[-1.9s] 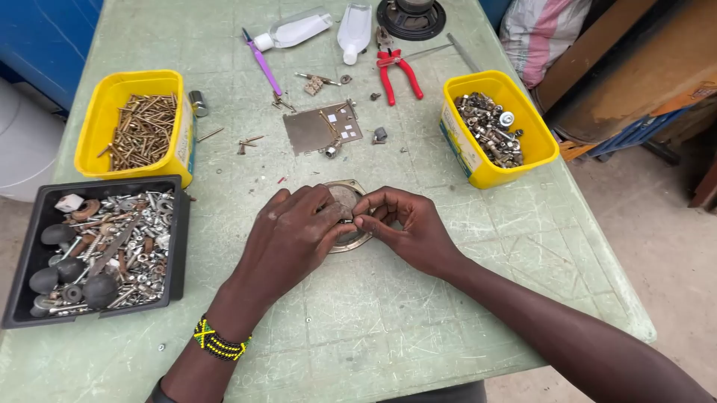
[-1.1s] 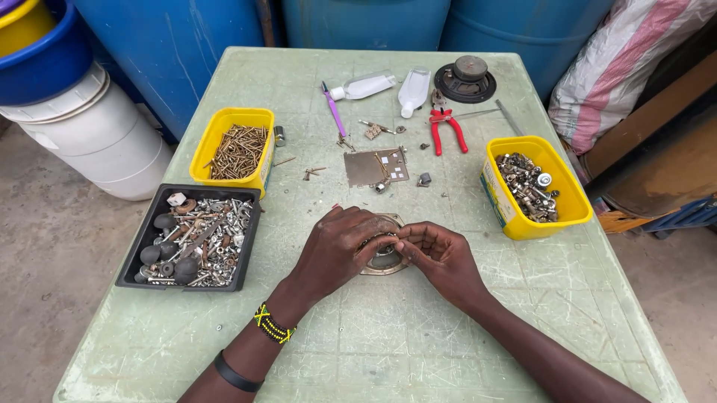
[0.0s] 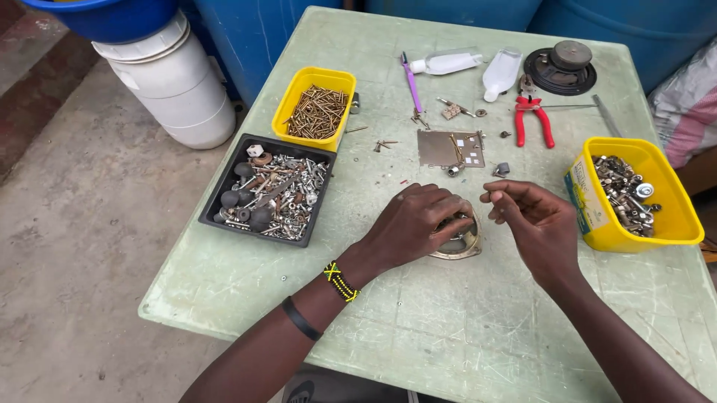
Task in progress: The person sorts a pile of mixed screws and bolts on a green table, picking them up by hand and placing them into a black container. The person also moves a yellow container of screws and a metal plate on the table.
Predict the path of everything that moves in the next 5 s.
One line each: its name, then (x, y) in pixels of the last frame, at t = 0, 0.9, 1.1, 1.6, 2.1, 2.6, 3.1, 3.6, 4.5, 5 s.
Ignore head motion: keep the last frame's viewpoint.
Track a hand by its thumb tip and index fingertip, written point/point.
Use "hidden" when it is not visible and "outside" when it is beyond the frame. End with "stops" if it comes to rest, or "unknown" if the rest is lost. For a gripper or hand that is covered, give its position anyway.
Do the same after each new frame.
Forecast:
left hand: (467, 222)/(469, 210) (466, 230)/(453, 231) (455, 196)/(454, 184) (476, 215)/(481, 204) (478, 215)/(476, 202) (466, 224)/(458, 220) (318, 163)/(316, 151) (470, 222)/(473, 209) (303, 149)/(313, 137) (472, 219)/(471, 201)
right hand: (493, 195)/(488, 186) (361, 144)/(342, 144) (446, 158)/(432, 148) (481, 222)/(481, 204) (479, 221)/(485, 201) (468, 231)/(468, 217) (473, 222)/(472, 210) (475, 221)/(475, 210) (471, 220)/(465, 206) (477, 224)/(480, 210)

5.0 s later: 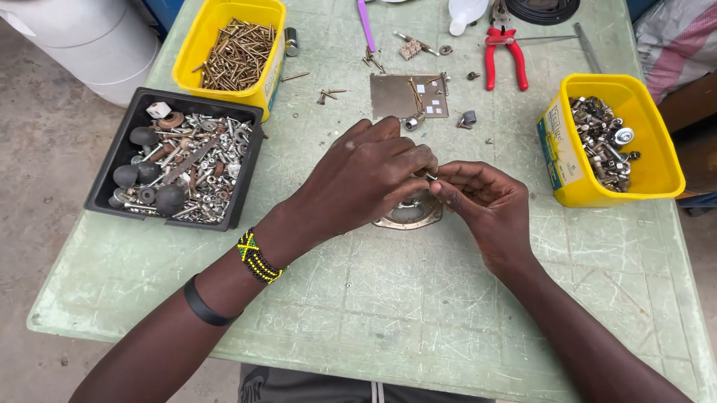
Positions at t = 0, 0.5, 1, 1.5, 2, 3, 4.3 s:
left hand: (427, 185)/(424, 163) (411, 169)/(415, 159) (169, 137)/(159, 116) (398, 219)/(415, 173) (402, 224)/(426, 158) (430, 189)/(424, 172) (434, 162)/(431, 164)
right hand: (434, 190)/(438, 173) (424, 199)/(431, 170) (419, 201)/(417, 182) (423, 200)/(424, 186) (411, 207)/(416, 192) (439, 183)/(441, 177) (428, 191)/(429, 189)

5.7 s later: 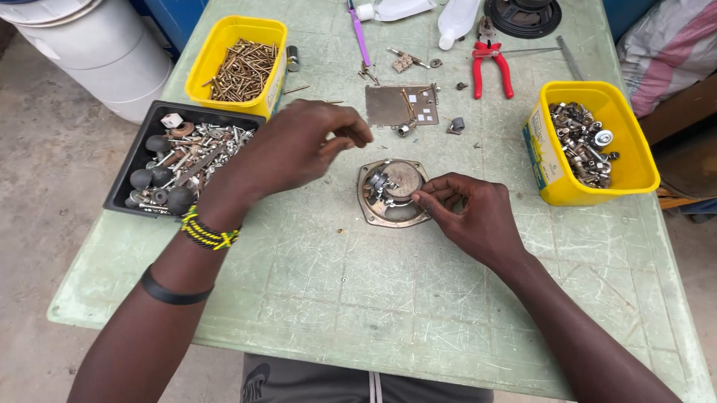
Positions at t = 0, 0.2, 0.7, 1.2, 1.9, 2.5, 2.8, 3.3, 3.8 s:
small metal-framed speaker: (393, 191) (393, 191) (393, 191) (393, 191) (393, 191) (397, 187) (398, 187) (419, 191) (465, 207)
left hand: (350, 144)/(368, 142) (387, 152)/(398, 156) (380, 155)/(391, 162) (378, 153)/(391, 159) (369, 157)/(374, 165) (373, 204)/(384, 165) (373, 192)/(387, 160) (397, 200)/(413, 166) (520, 138)/(538, 140)
right hand: (418, 194)/(422, 193) (417, 193)/(421, 192) (417, 194)/(421, 192) (419, 192)/(421, 192) (420, 189)/(422, 189) (417, 189)/(421, 188) (412, 204)/(425, 184) (415, 212)/(433, 160) (550, 154)/(559, 110)

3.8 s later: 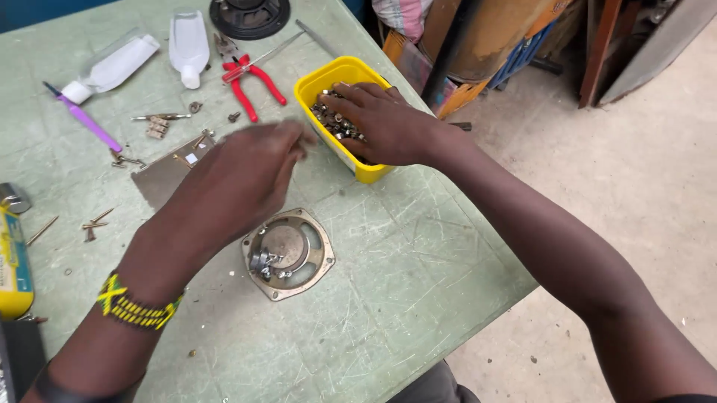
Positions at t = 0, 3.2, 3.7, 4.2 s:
small metal-framed speaker: (287, 253) (264, 257) (112, 321) (116, 319)
right hand: (339, 145)/(323, 102) (283, 288)/(249, 228) (136, 346)/(80, 279) (336, 123)/(324, 92)

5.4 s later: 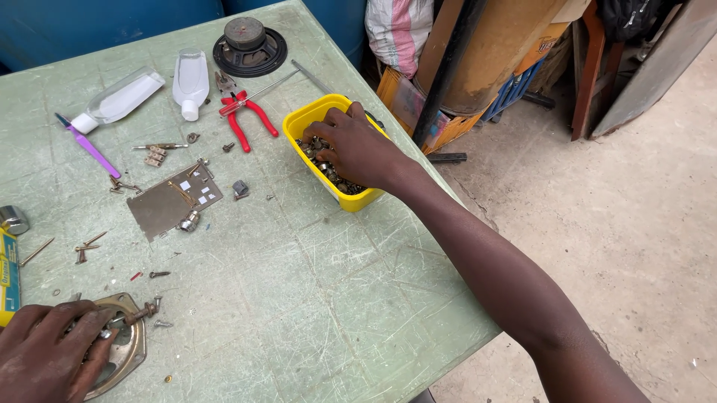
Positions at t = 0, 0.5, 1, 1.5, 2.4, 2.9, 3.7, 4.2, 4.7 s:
small metal-framed speaker: (101, 341) (102, 342) (102, 342) (102, 342) (102, 342) (102, 342) (179, 316) (210, 300) (198, 310)
handful of mixed screws and bolts: (112, 325) (91, 333) (61, 345) (61, 345) (61, 345) (61, 345) (167, 313) (204, 291) (197, 298)
left hand: (109, 333)/(105, 315) (284, 205)/(274, 183) (345, 163)/(335, 138) (326, 152)/(324, 150) (287, 121)/(309, 117) outside/(19, 341) (111, 368)/(105, 318) outside/(105, 384) (131, 335)/(145, 316)
right hand: (321, 155)/(302, 137) (349, 142)/(322, 125) (350, 179)/(351, 154) (342, 173)/(335, 145) (347, 123)/(331, 123) (158, 332)/(113, 286) (197, 329)/(138, 290) (237, 312)/(183, 264) (225, 313)/(177, 257)

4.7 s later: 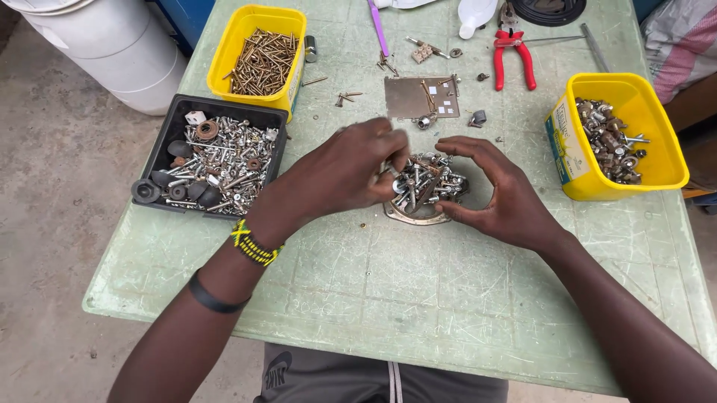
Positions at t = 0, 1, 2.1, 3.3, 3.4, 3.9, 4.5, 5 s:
long rusty screw: hidden (431, 165) (420, 172) (429, 137) (429, 137) (467, 156) (466, 165) (351, 118)
left hand: (384, 175)/(397, 168) (423, 190)/(435, 162) (407, 168)/(412, 159) (405, 147)/(410, 139) (411, 158)/(410, 141) (263, 137)/(267, 102) (433, 176)/(441, 163) (337, 138)/(333, 120)
right hand: (436, 206)/(437, 140) (459, 191)/(459, 165) (428, 185)/(435, 159) (437, 144)/(445, 132) (439, 141)/(445, 131) (477, 160)/(484, 151) (471, 173)/(480, 163) (468, 159)/(466, 154)

